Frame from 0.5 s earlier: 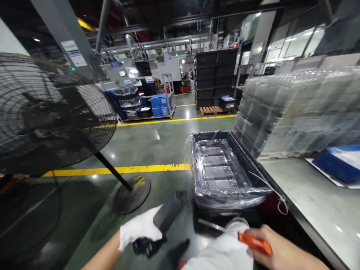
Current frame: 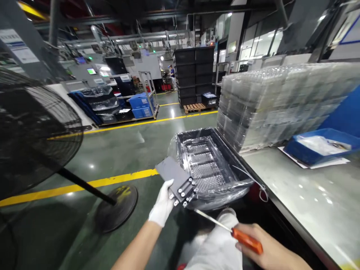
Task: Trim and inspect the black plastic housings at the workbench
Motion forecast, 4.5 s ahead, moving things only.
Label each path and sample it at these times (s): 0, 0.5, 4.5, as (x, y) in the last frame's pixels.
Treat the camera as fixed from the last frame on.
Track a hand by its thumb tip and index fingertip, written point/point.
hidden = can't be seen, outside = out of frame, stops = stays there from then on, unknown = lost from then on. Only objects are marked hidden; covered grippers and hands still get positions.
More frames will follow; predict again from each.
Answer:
orange-handled screwdriver: (236, 234) (253, 232) (275, 204)
right hand: (236, 247)/(238, 249) (249, 246)/(244, 236) outside

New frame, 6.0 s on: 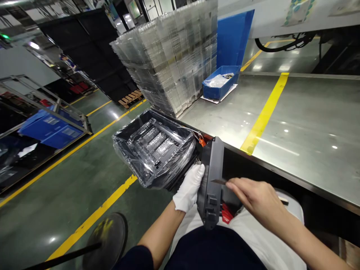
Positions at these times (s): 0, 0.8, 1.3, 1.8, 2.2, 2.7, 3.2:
black plastic housing: (211, 182) (214, 177) (209, 172) (209, 172) (210, 171) stops
metal trimming knife: (225, 183) (231, 209) (247, 198) (248, 189) (251, 192) stops
left hand: (204, 163)/(209, 171) (208, 161)/(211, 169) (207, 165)/(203, 161) (207, 165)/(203, 161) (206, 163)/(205, 157) (209, 164)/(206, 162) (209, 163)/(206, 161)
right hand: (228, 186)/(231, 192) (236, 203)/(233, 212) (235, 191)/(238, 205) (248, 190)/(243, 194) (242, 201)/(252, 193) (238, 196)/(261, 198) (240, 195)/(262, 199)

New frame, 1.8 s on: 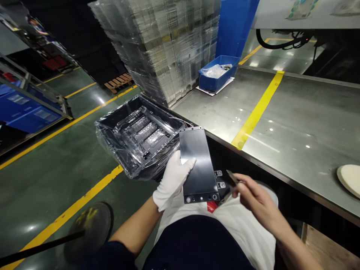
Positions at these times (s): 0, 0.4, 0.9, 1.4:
right hand: (236, 184)/(230, 187) (229, 194)/(239, 186) (226, 189)/(247, 191) (227, 188)/(247, 192)

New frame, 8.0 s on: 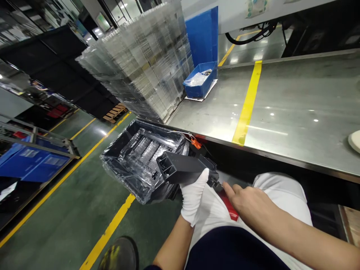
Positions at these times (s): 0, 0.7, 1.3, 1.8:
right hand: (244, 199)/(224, 186) (234, 200)/(221, 189) (246, 200)/(221, 190) (234, 200)/(218, 189)

